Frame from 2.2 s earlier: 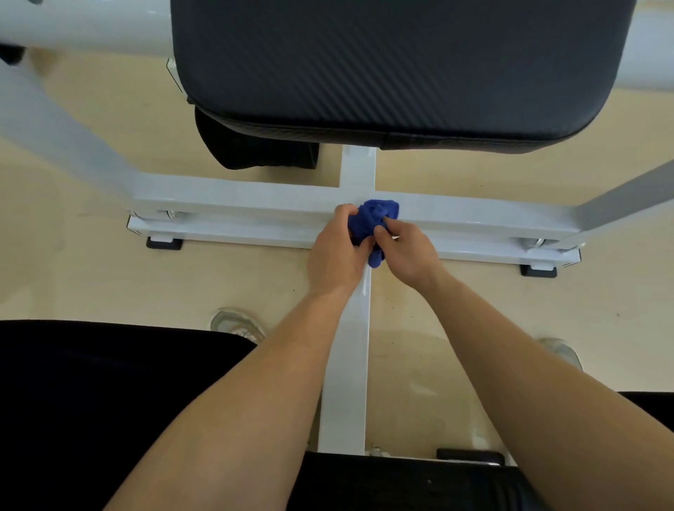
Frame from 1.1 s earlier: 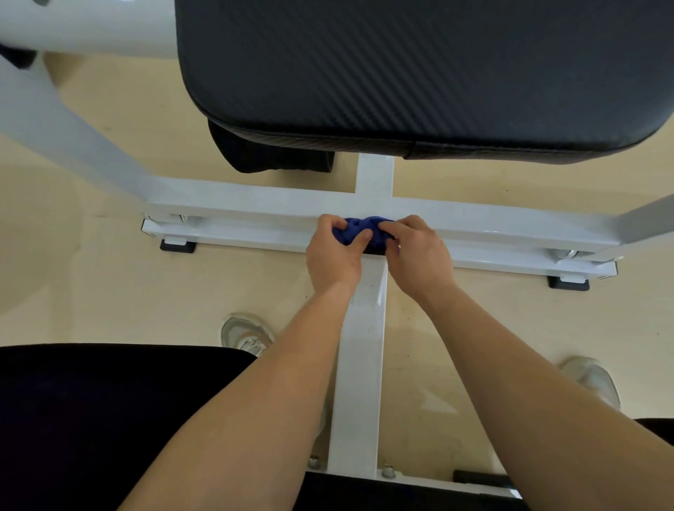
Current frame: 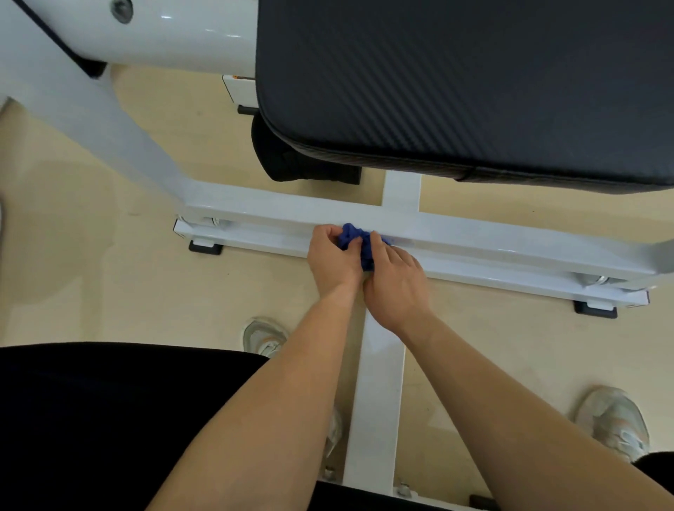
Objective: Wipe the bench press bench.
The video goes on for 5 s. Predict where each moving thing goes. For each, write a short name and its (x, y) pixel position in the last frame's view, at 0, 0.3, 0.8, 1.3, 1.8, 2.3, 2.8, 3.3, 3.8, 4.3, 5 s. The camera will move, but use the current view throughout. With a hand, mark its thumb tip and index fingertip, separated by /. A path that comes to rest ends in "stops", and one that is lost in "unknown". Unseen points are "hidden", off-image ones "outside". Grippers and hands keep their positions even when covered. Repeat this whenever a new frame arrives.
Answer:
blue cleaning cloth: (358, 243) (317, 239) (249, 230) (205, 227) (244, 240) (296, 259) (317, 260) (315, 257) (291, 245) (259, 244) (283, 246)
left hand: (357, 236)/(345, 233) (311, 233)/(299, 229) (236, 227)/(225, 218) (176, 218)/(166, 215) (225, 234)/(216, 232) (289, 251)/(294, 235) (298, 271)/(291, 257) (292, 263)/(292, 252) (298, 259)/(292, 236) (266, 258)/(260, 234) (283, 259)/(284, 238)
right hand: (377, 273)/(376, 230) (343, 271)/(340, 239) (301, 275)/(298, 254) (280, 276)/(273, 264) (301, 286)/(293, 264) (279, 272)/(293, 226) (326, 263)/(330, 236) (323, 276)/(327, 244) (302, 281)/(309, 244) (289, 276)/(275, 238) (314, 284)/(308, 242)

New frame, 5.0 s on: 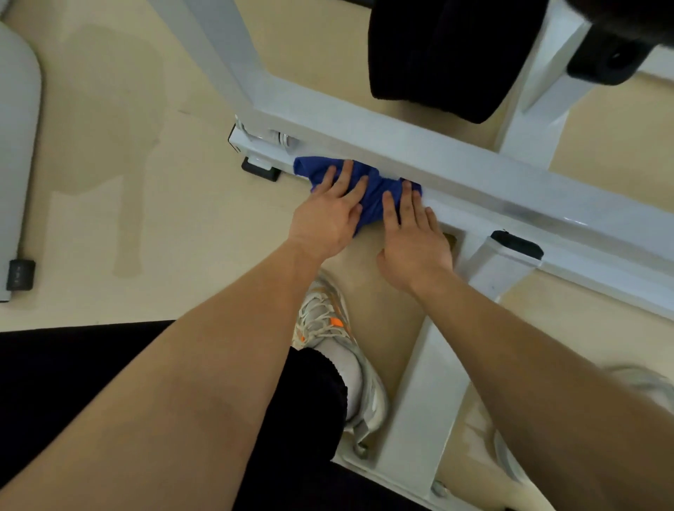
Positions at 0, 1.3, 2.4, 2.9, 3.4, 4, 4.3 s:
blue cleaning cloth: (360, 188) (368, 190) (634, 316) (595, 281) (568, 266) (576, 271) (570, 275)
left hand: (356, 204)/(360, 178) (360, 207)/(379, 180) (606, 301)/(615, 286) (580, 319)/(591, 275) (540, 289)/(540, 238) (549, 283)/(545, 240) (545, 284)/(550, 242)
right hand: (388, 244)/(392, 190) (390, 235)/(394, 186) outside/(661, 312) (590, 306)/(623, 263) (565, 295)/(580, 247) (588, 303)/(596, 256) (594, 307)/(601, 257)

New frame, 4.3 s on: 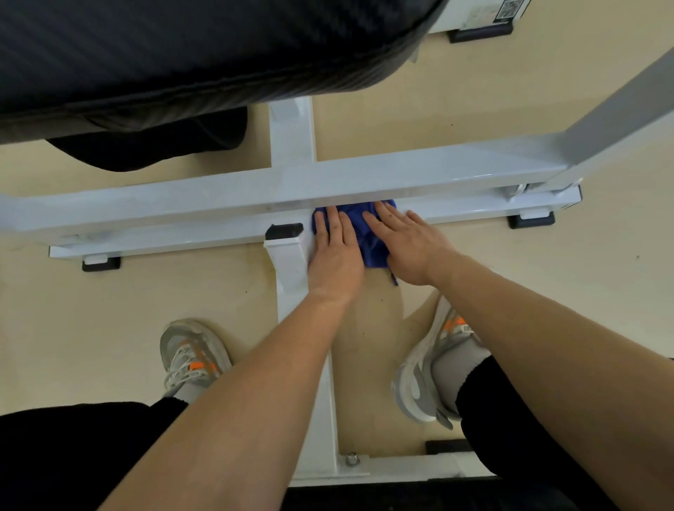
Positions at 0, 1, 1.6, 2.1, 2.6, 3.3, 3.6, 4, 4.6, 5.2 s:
blue cleaning cloth: (359, 229) (452, 218) (469, 215) (428, 222) (436, 216) (515, 213) (537, 220) (495, 226) (333, 391) (290, 344)
left hand: (348, 245)/(333, 210) (437, 237)/(447, 195) (465, 233)/(466, 194) (420, 239)/(438, 208) (427, 234)/(442, 197) (421, 237)/(424, 223) (426, 248)/(429, 232) (418, 251)/(417, 230) (326, 370)/(322, 323) (268, 344)/(268, 328)
right hand: (386, 245)/(370, 204) (484, 243)/(482, 193) (491, 243)/(495, 196) (451, 242)/(449, 212) (430, 231)/(439, 216) (533, 219)/(528, 207) (578, 213)/(572, 200) (522, 223)/(513, 217) (348, 364)/(342, 362) (318, 321)/(311, 326)

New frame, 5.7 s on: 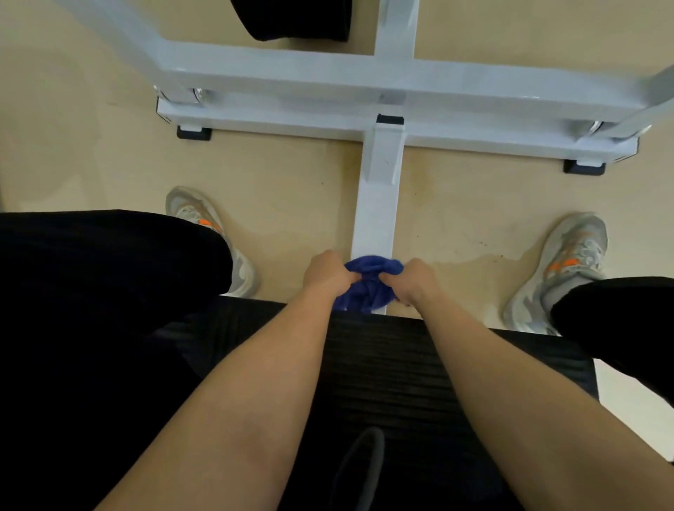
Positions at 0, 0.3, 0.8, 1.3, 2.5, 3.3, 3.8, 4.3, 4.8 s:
blue cleaning cloth: (369, 282) (373, 239) (374, 209) (369, 244) (371, 262) (391, 135) (383, 165) (386, 148) (377, 188)
left hand: (358, 273)/(345, 277) (358, 240)/(341, 222) (366, 202)/(358, 203) (360, 237)/(358, 243) (355, 248)/(355, 255) (375, 132)/(380, 134) (369, 172)/(376, 166) (373, 145)/(376, 123) (368, 193)/(373, 188)
right hand: (384, 273)/(391, 280) (391, 235)/(394, 237) (392, 211)/(389, 212) (384, 242)/(382, 253) (388, 251)/(389, 263) (406, 133)/(396, 140) (397, 168)/(391, 169) (399, 151)/(399, 142) (387, 204)/(384, 202)

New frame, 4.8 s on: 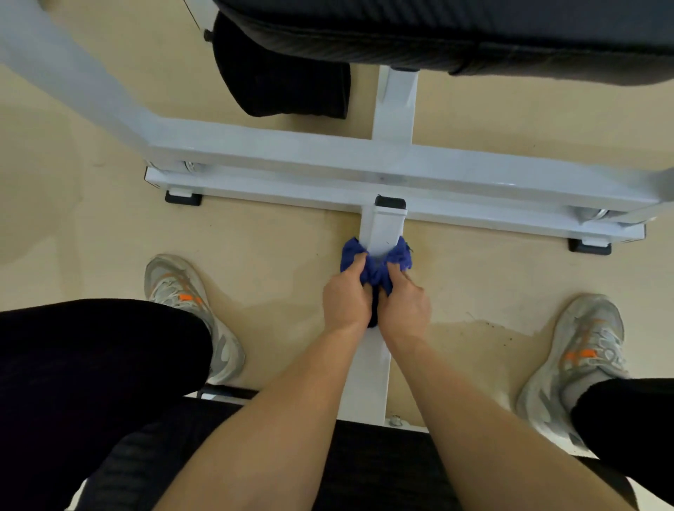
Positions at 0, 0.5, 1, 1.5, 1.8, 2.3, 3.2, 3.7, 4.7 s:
blue cleaning cloth: (376, 269) (345, 292) (359, 238) (358, 287) (381, 297) (409, 237) (397, 240) (402, 252) (397, 364)
left hand: (366, 274)/(372, 268) (351, 270)/(345, 259) (357, 249)/(357, 223) (357, 276)/(358, 269) (385, 278)/(395, 279) (353, 249)/(352, 244) (349, 246)/(338, 239) (340, 249)/(333, 242) (363, 321)/(351, 304)
right hand: (387, 287)/(384, 284) (363, 298)/(352, 259) (390, 272)/(396, 249) (399, 284)/(407, 263) (390, 277)/(378, 263) (418, 217)/(416, 211) (396, 238)/(413, 210) (408, 246)/(401, 238) (391, 360)/(397, 346)

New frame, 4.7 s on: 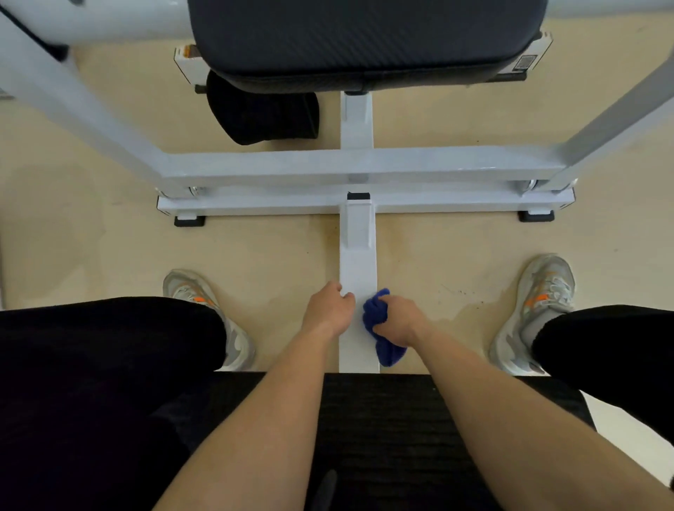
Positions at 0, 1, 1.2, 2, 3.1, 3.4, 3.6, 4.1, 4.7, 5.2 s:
blue cleaning cloth: (382, 327) (585, 184) outside outside hidden hidden hidden hidden hidden hidden
left hand: (348, 291)/(338, 283) (381, 165)/(365, 187) (456, 108)/(432, 126) outside unknown
right hand: (376, 322)/(381, 313) (584, 206)/(572, 160) outside outside unknown

